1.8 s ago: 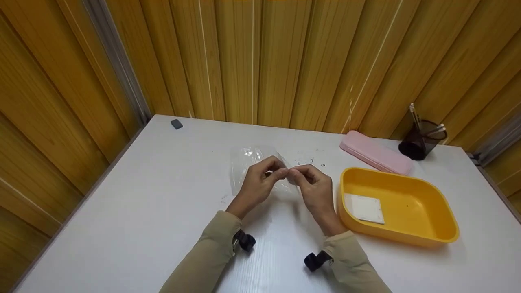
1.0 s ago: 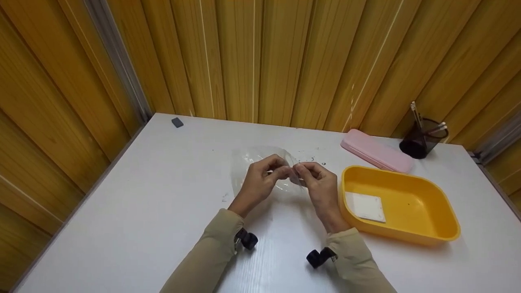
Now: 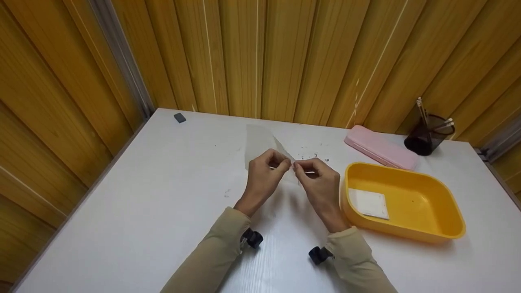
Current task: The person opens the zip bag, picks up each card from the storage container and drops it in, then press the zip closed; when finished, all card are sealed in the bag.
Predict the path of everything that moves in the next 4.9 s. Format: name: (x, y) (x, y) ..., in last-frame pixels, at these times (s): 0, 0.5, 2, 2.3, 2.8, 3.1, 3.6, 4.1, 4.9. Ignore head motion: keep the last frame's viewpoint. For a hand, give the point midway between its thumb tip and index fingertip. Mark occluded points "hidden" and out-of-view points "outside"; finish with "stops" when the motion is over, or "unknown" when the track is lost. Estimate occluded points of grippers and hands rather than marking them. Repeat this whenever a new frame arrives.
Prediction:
clear plastic zip bag: (267, 150) (278, 147) (291, 153) (289, 154) (289, 155) (289, 155) (294, 163) (293, 158) (301, 158)
left hand: (292, 163) (290, 164) (284, 162) (283, 157) (277, 155) (278, 154) (287, 148) (283, 146) (287, 153)
right hand: (300, 167) (313, 164) (317, 164) (305, 168) (316, 166) (313, 164) (309, 159) (313, 161) (328, 152)

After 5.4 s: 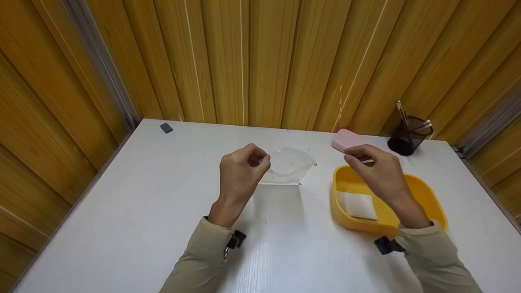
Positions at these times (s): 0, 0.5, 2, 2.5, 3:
white square card: (357, 205) (357, 205) (363, 200) (365, 181) (344, 156)
right hand: (350, 158) (361, 178) (361, 190) (370, 165) (373, 146)

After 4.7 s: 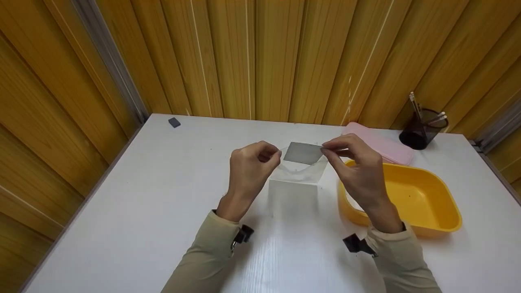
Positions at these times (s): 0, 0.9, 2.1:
white square card: (303, 153) (298, 168) (296, 175)
right hand: (329, 152) (318, 167) (352, 152)

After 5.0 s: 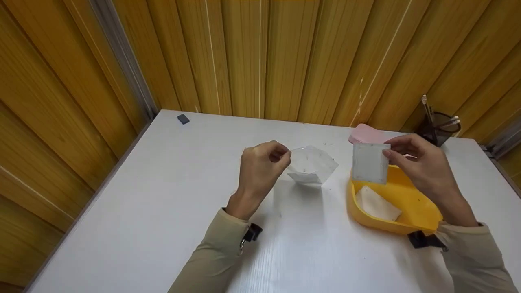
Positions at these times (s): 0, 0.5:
white square card: (370, 164) (355, 149)

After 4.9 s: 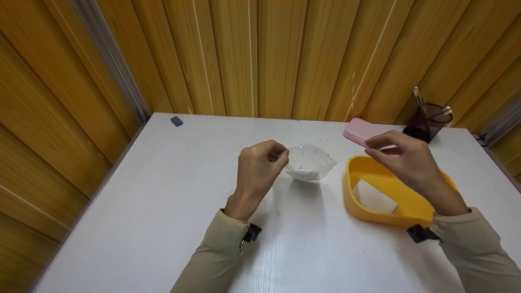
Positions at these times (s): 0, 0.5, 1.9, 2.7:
white square card: (374, 197) (374, 197) (374, 194) (370, 172)
right hand: (372, 152) (372, 172) (370, 186) (383, 154)

